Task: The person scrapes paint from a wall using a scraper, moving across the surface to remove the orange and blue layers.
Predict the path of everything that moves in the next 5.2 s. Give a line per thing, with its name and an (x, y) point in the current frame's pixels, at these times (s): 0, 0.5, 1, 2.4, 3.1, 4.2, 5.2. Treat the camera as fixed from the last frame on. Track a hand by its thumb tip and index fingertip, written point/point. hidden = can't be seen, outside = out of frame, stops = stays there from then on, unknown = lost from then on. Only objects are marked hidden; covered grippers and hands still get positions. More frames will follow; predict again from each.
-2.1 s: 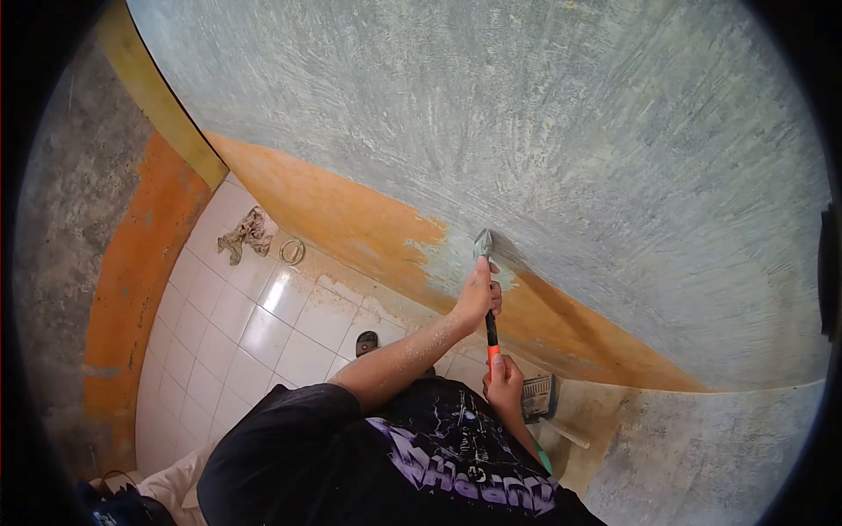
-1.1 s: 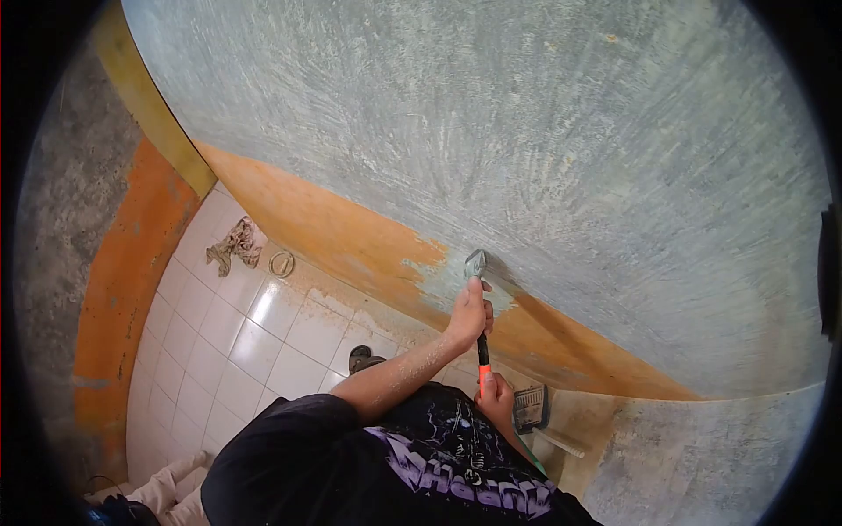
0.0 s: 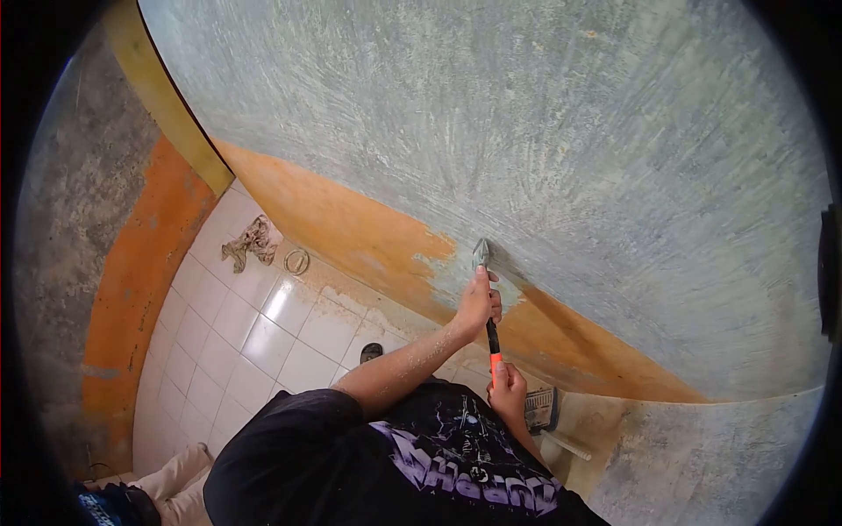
long scraper with black and orange handle: (491, 329) (497, 333) (495, 331) (407, 269) (462, 313) (445, 303) (441, 302)
left hand: (481, 266)/(496, 282) (488, 273)/(502, 289) (485, 270)/(499, 287) (376, 216)/(398, 229) (462, 256)/(468, 276) (435, 240)/(444, 258) (433, 240)/(444, 258)
right hand: (502, 362)/(492, 373) (505, 367)/(497, 379) (504, 363)/(496, 375) (425, 303)/(426, 315) (467, 351)/(462, 357) (450, 339)/(450, 349) (447, 338)/(444, 348)

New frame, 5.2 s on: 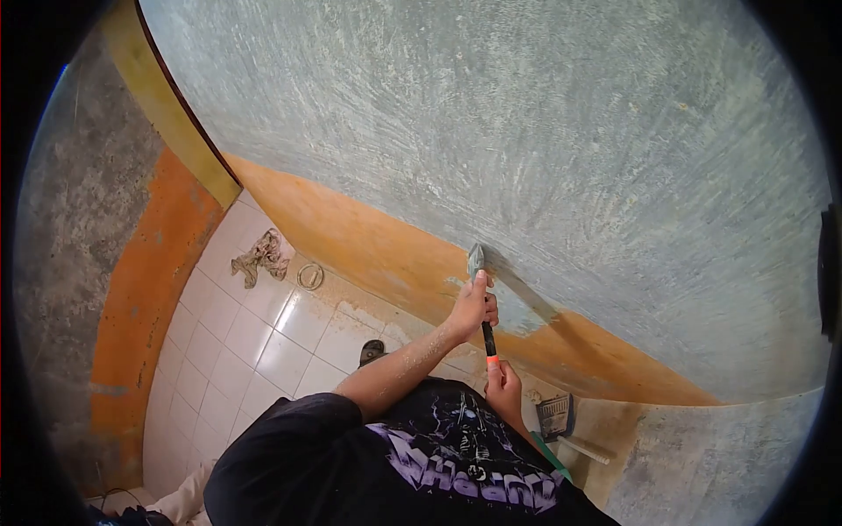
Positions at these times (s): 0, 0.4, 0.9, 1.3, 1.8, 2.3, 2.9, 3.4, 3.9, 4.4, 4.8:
long scraper with black and orange handle: (487, 330) (442, 292) (485, 330) (519, 349) (509, 343) (486, 319) (488, 330) (467, 317) (452, 312) (438, 303) (413, 283)
left hand: (482, 271)/(490, 288) (421, 235)/(434, 250) (481, 268)/(487, 287) (522, 292)/(524, 310) (508, 285)/(512, 302) (471, 261)/(480, 276) (480, 271)/(488, 286) (453, 255)/(464, 272) (441, 250)/(452, 267) (426, 241)/(437, 257) (394, 225)/(409, 239)
right hand: (492, 365)/(487, 373) (457, 328)/(458, 338) (490, 367)/(482, 369) (522, 385)/(513, 385) (514, 375)/(508, 378) (499, 352)/(496, 359) (496, 363)/(490, 368) (477, 350)/(476, 356) (461, 346)/(460, 352) (449, 337)/(448, 349) (428, 314)/(432, 322)

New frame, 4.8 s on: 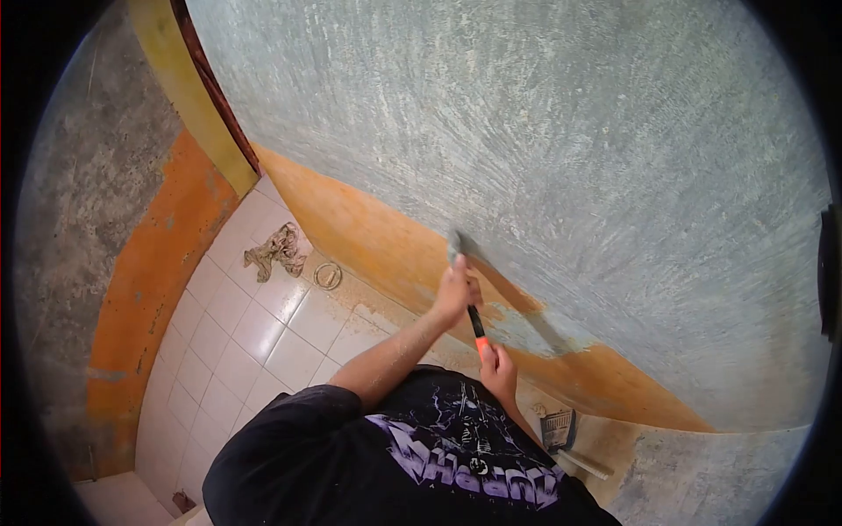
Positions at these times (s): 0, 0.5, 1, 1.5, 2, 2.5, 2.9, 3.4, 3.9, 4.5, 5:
long scraper with black and orange handle: (474, 314) (475, 321) (534, 361) (517, 349) (493, 336) (470, 324) (468, 324) (466, 320) (454, 315) (453, 314) (444, 308)
left hand: (459, 255)/(471, 269) (455, 260)/(472, 276) (529, 305)/(539, 321) (509, 289)/(520, 305) (483, 272)/(495, 291) (461, 261)/(475, 280) (459, 260)/(473, 279) unknown
right hand: (486, 346)/(486, 353) (489, 355)/(481, 353) (542, 390)/(526, 394) (527, 377)/(509, 383) (500, 365)/(487, 373) (479, 356)/(466, 364) (475, 356)/(461, 364) (474, 352)/(461, 360) (464, 348)/(451, 356) (463, 347)/(449, 355) (453, 339)/(440, 349)

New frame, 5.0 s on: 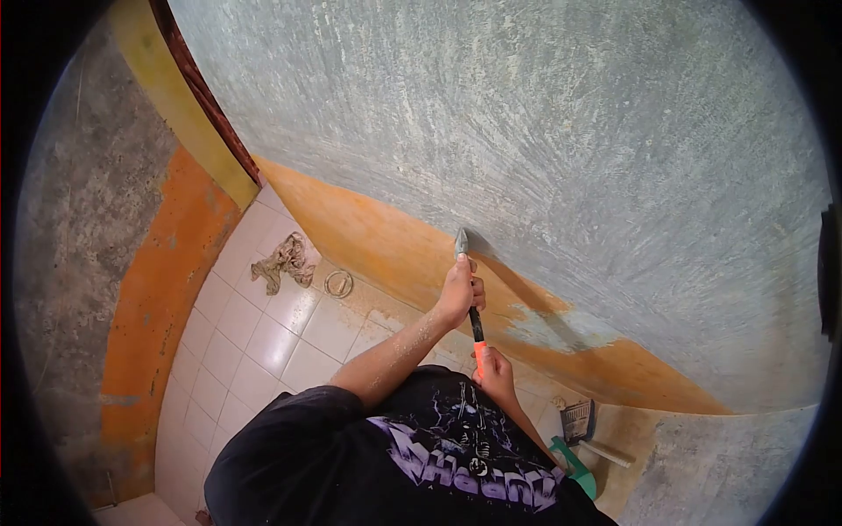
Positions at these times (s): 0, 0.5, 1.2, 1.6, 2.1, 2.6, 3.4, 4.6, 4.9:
long scraper with black and orange handle: (475, 317) (466, 315) (492, 325) (476, 315) (469, 314) (454, 303) (409, 276) (428, 303) (462, 317)
left hand: (461, 253)/(474, 271) (455, 250)/(467, 270) (478, 260)/(491, 279) (460, 251)/(475, 269) (452, 252)/(468, 269) (436, 239)/(454, 257) (388, 216)/(406, 233) (413, 241)/(428, 258) (458, 253)/(467, 272)
right hand: (485, 348)/(472, 358) (476, 347)/(461, 357) (505, 355)/(489, 363) (490, 345)/(475, 355) (479, 346)/(468, 357) (468, 335)/(457, 346) (425, 308)/(416, 322) (440, 336)/(430, 347) (471, 348)/(455, 356)

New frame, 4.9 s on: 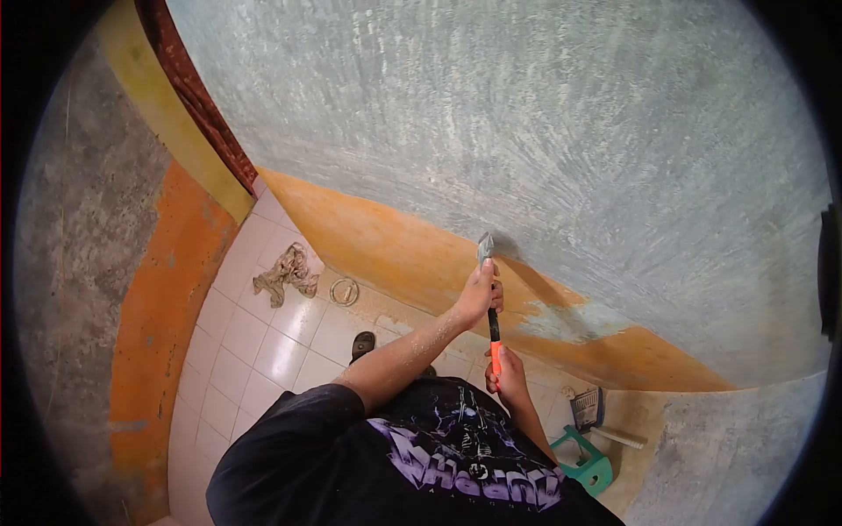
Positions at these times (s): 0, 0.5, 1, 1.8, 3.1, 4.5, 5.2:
long scraper with black and orange handle: (493, 318) (494, 318) (493, 317) (453, 291) (428, 285) (414, 274) (417, 274)
left hand: (488, 258)/(496, 275) (490, 261)/(497, 277) (487, 258)/(495, 275) (437, 233)/(450, 248) (417, 223)/(430, 241) (397, 216)/(413, 232) (397, 216)/(415, 232)
right hand: (503, 346)/(487, 356) (505, 347)/(488, 357) (504, 344)/(488, 355) (472, 317)/(460, 333) (442, 316)/(430, 330) (434, 305)/(425, 320) (436, 304)/(429, 319)

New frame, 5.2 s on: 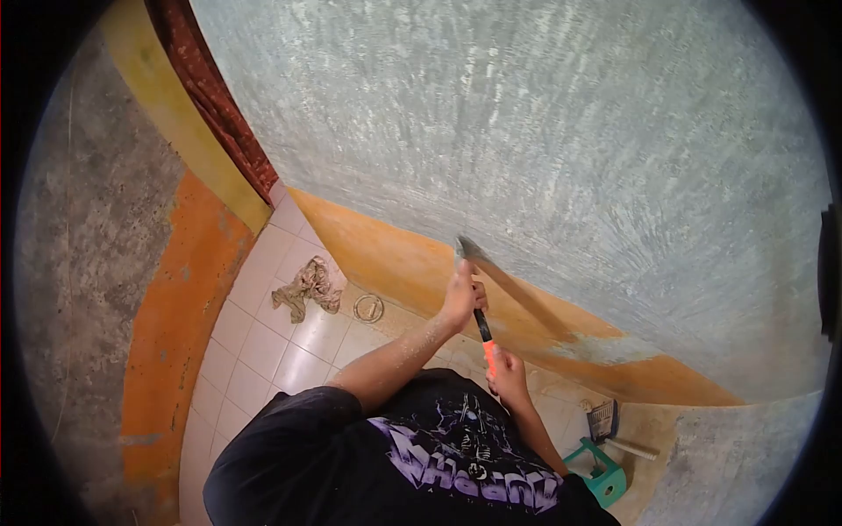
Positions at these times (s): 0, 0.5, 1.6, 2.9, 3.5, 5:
long scraper with black and orange handle: (480, 318) (471, 314) (469, 325) (447, 304) (469, 319) (444, 303)
left hand: (462, 260)/(477, 275) (453, 254)/(469, 270) (460, 266)/(475, 282) (427, 247)/(444, 262) (456, 261)/(469, 278) (425, 246)/(443, 261)
right hand: (498, 347)/(489, 361) (488, 344)/(478, 357) (478, 356)/(470, 366) (459, 338)/(457, 346) (480, 352)/(475, 363) (458, 337)/(455, 349)

